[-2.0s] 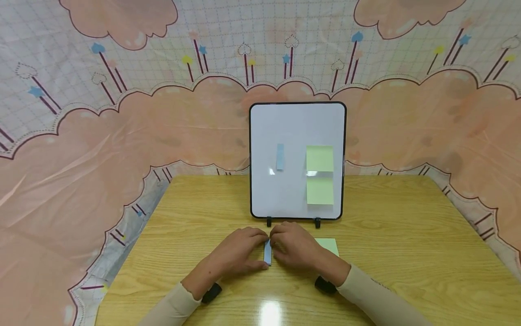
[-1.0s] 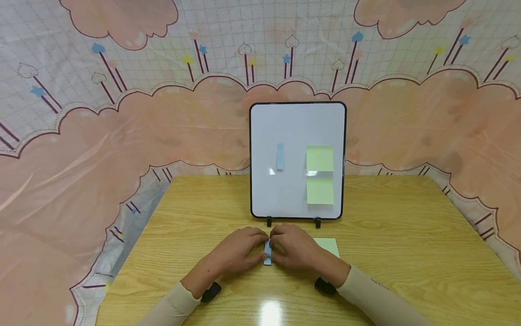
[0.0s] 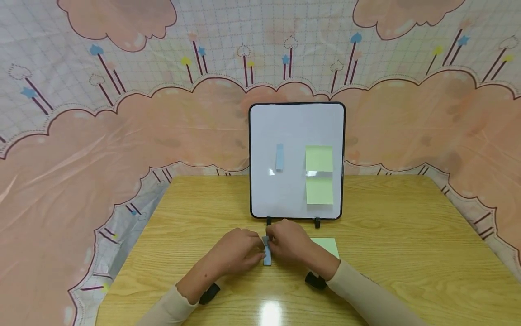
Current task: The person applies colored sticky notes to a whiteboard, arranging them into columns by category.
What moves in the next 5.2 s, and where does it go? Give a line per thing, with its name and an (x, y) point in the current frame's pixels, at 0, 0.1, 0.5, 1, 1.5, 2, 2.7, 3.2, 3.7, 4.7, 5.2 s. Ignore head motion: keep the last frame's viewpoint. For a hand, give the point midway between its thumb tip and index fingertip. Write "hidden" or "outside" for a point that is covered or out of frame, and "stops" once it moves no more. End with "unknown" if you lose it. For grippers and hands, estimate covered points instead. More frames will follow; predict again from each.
narrow light blue sticky note: (266, 243) (266, 242) (266, 240) (266, 238) (266, 237) (266, 235) (267, 233) (267, 223) (274, 218) (274, 207) (274, 200)
right hand: (265, 243) (265, 243) (264, 242) (264, 242) (264, 241) (265, 238) (263, 233) (264, 227) (266, 219) (270, 207) (272, 200)

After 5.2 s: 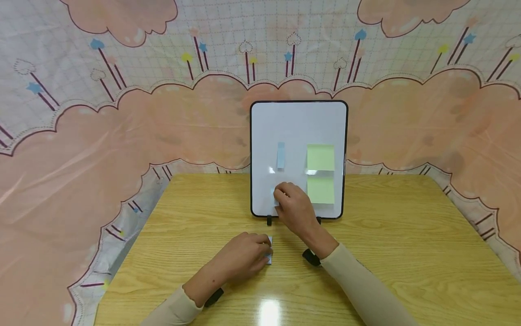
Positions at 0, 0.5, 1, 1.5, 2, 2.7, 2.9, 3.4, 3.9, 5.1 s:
narrow light blue sticky note: (276, 199) (278, 193) (278, 191) stops
right hand: (274, 199) (275, 193) (275, 190) (276, 190) (276, 188) (276, 189) (277, 189) (277, 189) (277, 190) (276, 195)

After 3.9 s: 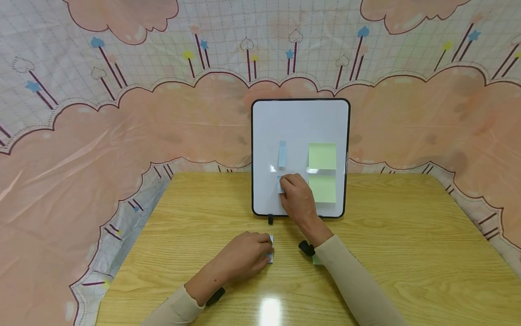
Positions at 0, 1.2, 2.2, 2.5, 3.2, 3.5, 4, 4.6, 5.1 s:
left hand: (267, 257) (267, 257) (267, 257) (267, 257) (265, 237) (268, 226) (268, 202) (271, 195) (275, 193)
right hand: (278, 188) (276, 193) (281, 199) (281, 200) (282, 203) (282, 201) (282, 201) (282, 204) (281, 207)

